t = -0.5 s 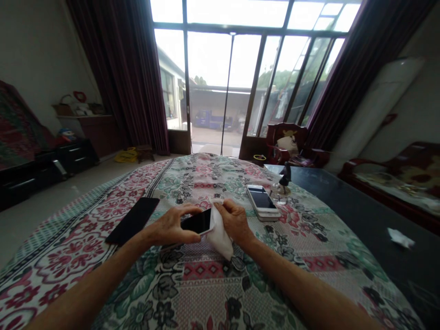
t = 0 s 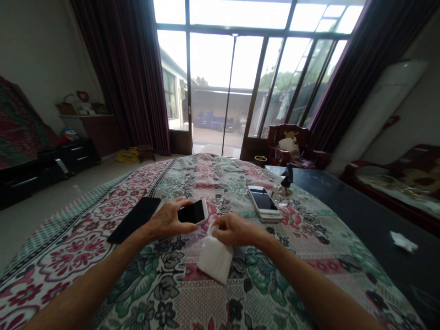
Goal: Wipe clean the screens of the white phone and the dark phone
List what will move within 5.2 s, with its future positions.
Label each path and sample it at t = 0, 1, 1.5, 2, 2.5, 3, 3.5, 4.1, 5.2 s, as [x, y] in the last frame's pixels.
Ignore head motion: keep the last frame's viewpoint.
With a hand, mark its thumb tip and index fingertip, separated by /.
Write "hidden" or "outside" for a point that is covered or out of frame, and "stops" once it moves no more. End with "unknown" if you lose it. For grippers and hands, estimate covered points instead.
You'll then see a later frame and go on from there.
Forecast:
white phone: [192, 214] [195, 214] [199, 210] [199, 205] [202, 196] [258, 194] [271, 196] [269, 198] [265, 197]
left hand: [196, 225]/[196, 205] [194, 227]/[200, 201] [191, 218]/[185, 217] [197, 211]/[192, 221] [198, 206]/[195, 209] [251, 199]/[248, 201] [261, 200]/[260, 200] [262, 200]/[260, 201] [178, 202]/[179, 195]
right hand: [215, 229]/[213, 234] [212, 205]/[206, 205] [219, 210]/[217, 214] unknown

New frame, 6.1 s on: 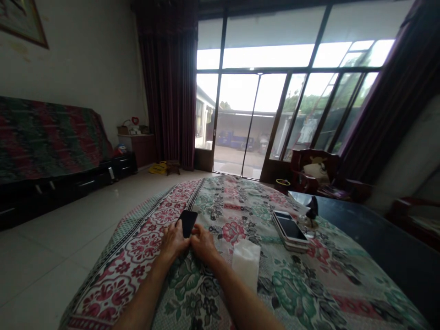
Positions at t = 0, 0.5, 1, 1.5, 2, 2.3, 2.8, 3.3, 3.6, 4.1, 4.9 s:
dark phone: [187, 224] [200, 226] [221, 233] [221, 235] [232, 242] [236, 246] [232, 246] [235, 252] [235, 250] [236, 238] [234, 255]
white tissue: [246, 263] [246, 263] [246, 263] [246, 252] [253, 239] [257, 232] [243, 241] [235, 229] [233, 225] [241, 253] [234, 231]
right hand: [194, 238]/[189, 225] [206, 237]/[203, 225] [240, 236]/[234, 237] [236, 270]/[236, 263] [260, 242]/[250, 232] [261, 238]/[254, 223] [243, 248]/[236, 246] [236, 235]/[229, 235] [233, 232]/[226, 227] [245, 269]/[233, 256] [235, 243]/[227, 233]

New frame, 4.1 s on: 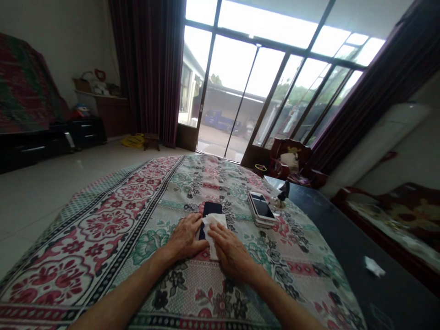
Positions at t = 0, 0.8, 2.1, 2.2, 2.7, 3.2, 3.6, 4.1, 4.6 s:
dark phone: [211, 215] [207, 231] [211, 226] [210, 222] [211, 219] [211, 222] [214, 213] [213, 224] [214, 209]
white tissue: [214, 229] [209, 209] [214, 206] [213, 213] [214, 215] [215, 206] [213, 231] [210, 201] [211, 220]
right hand: [217, 243]/[206, 232] [209, 220]/[203, 211] [211, 216]/[207, 206] [213, 225]/[207, 214] [216, 226]/[209, 217] [215, 216]/[209, 208] [219, 245]/[207, 235] [210, 207]/[205, 201] [216, 236]/[207, 226]

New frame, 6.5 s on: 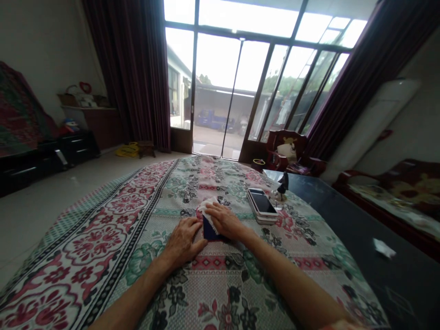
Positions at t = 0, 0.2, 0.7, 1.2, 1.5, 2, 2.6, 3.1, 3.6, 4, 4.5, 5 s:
dark phone: [210, 226] [213, 224] [214, 218] [214, 217] [215, 214] [216, 212] [213, 218] [215, 217] [216, 208] [215, 215] stops
white tissue: [208, 209] [214, 207] [218, 204] [219, 207] [221, 217] [217, 223] [215, 211] [215, 197] [212, 209] [217, 203] stops
left hand: [205, 239]/[206, 226] [205, 238]/[207, 225] [207, 234]/[209, 223] [207, 232]/[210, 220] [208, 232]/[210, 219] [205, 231]/[208, 221] [205, 229]/[208, 219] stops
right hand: [213, 218]/[203, 213] [215, 207]/[208, 203] [219, 207]/[211, 203] [222, 211]/[214, 206] [224, 223]/[215, 217] [223, 237]/[211, 229] [219, 215]/[210, 213] [215, 203]/[209, 199] [215, 218]/[207, 216] [221, 207]/[213, 202] [220, 212]/[213, 209] [222, 209]/[215, 206]

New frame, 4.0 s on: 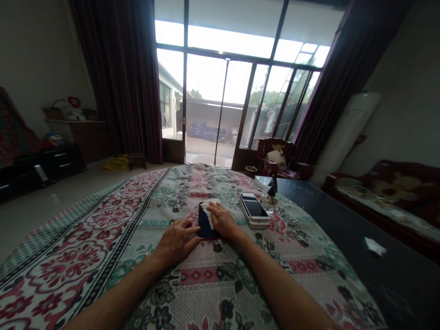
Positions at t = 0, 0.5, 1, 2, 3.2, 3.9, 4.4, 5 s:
white tissue: [208, 210] [209, 213] [210, 210] [210, 220] [211, 229] [210, 217] [209, 225] [208, 216]
right hand: [212, 214]/[204, 210] [211, 219]/[204, 216] [213, 215]/[206, 214] [220, 228]/[212, 232] [225, 236]/[214, 243] [218, 224]/[211, 229] [217, 233]/[212, 239] [214, 223]/[207, 227]

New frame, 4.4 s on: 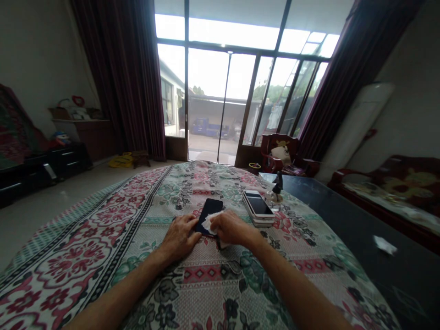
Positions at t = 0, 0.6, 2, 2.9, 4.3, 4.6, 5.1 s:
white tissue: [212, 223] [211, 213] [206, 216] [207, 204] [206, 207] [210, 222] [207, 205]
left hand: [199, 232]/[203, 224] [200, 232]/[203, 227] [201, 232]/[203, 234] stops
right hand: [220, 231]/[215, 237] [217, 220]/[210, 225] [214, 227]/[207, 234] [213, 214]/[204, 214] [212, 216]/[201, 215] [218, 237]/[204, 231] [212, 211]/[201, 212]

